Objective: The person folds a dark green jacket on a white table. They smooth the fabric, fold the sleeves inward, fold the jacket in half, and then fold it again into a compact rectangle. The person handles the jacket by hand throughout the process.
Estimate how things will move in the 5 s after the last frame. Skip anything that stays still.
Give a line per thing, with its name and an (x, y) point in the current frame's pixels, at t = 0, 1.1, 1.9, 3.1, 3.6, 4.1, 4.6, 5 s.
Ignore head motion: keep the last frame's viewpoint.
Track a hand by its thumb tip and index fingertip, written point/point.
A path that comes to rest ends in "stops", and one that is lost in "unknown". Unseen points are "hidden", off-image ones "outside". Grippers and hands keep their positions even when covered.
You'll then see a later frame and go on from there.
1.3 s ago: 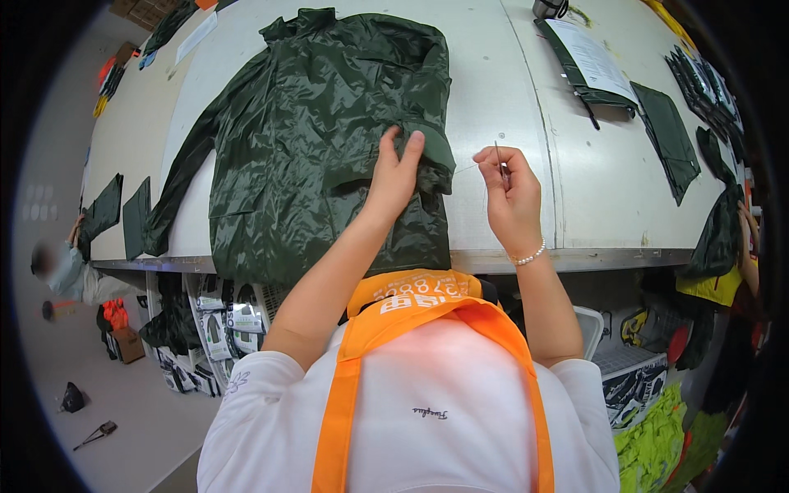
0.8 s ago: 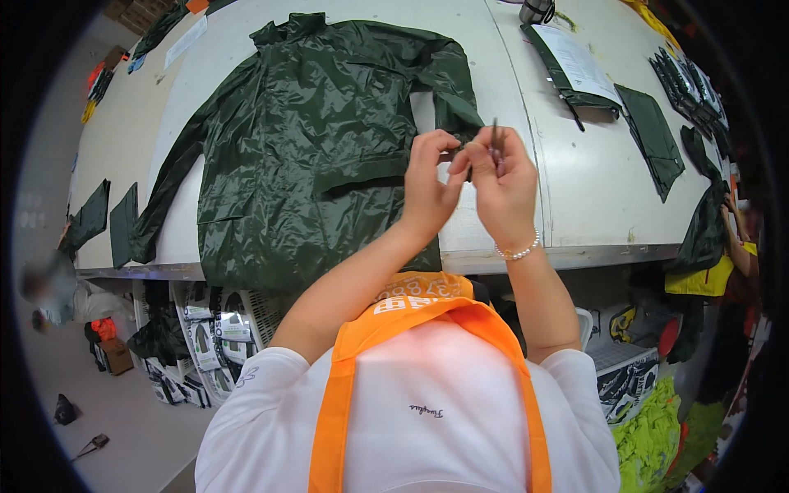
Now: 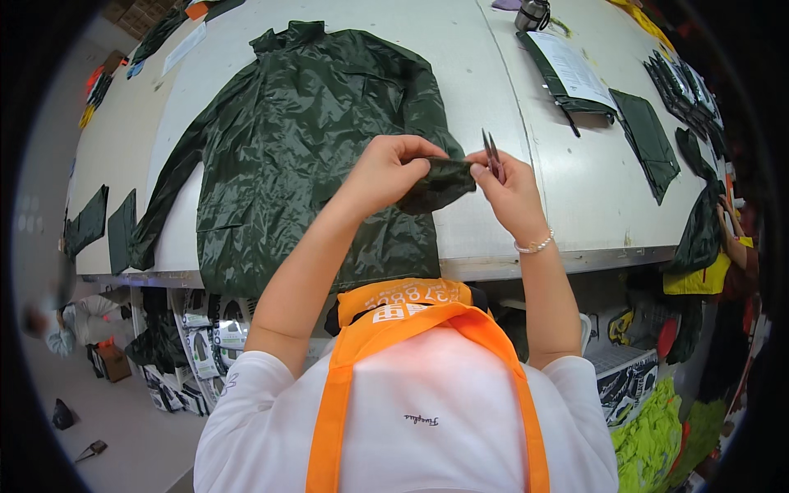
small thread snips: (492, 154) (486, 116) (461, 179) (487, 214) (481, 190) (460, 192) stops
left hand: (426, 169)/(443, 161) (435, 162)/(437, 164) (446, 160)/(445, 164) (328, 243)/(321, 230) (422, 211)/(417, 186) (425, 210)/(430, 170) (415, 209)/(426, 171) (418, 207)/(430, 176)
right hand: (473, 166)/(468, 163) (489, 122)/(493, 125) (465, 188)/(475, 179) (471, 214)/(472, 204) (453, 191)/(448, 171) (437, 198)/(434, 180) (438, 202)/(434, 194) (440, 196)/(439, 190)

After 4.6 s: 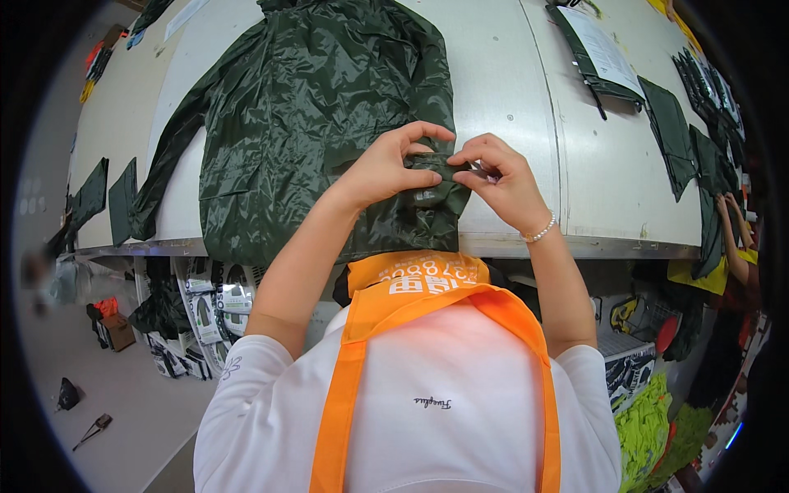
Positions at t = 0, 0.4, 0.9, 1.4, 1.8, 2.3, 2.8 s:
small thread snips: (481, 170) (486, 168) (478, 145) (482, 161) (482, 160) (527, 138) (497, 151)
left hand: (437, 182)/(451, 142) (440, 180)/(454, 148) (445, 162)/(443, 156) (451, 162)/(452, 152) (453, 163)/(457, 155) (446, 165)/(455, 146) (452, 170)/(451, 170)
right hand: (462, 177)/(458, 168) (463, 169)/(463, 163) (471, 141)/(478, 139) (480, 166)/(489, 160) (474, 161)/(482, 155) (486, 148)/(484, 135) (464, 163)/(462, 149)

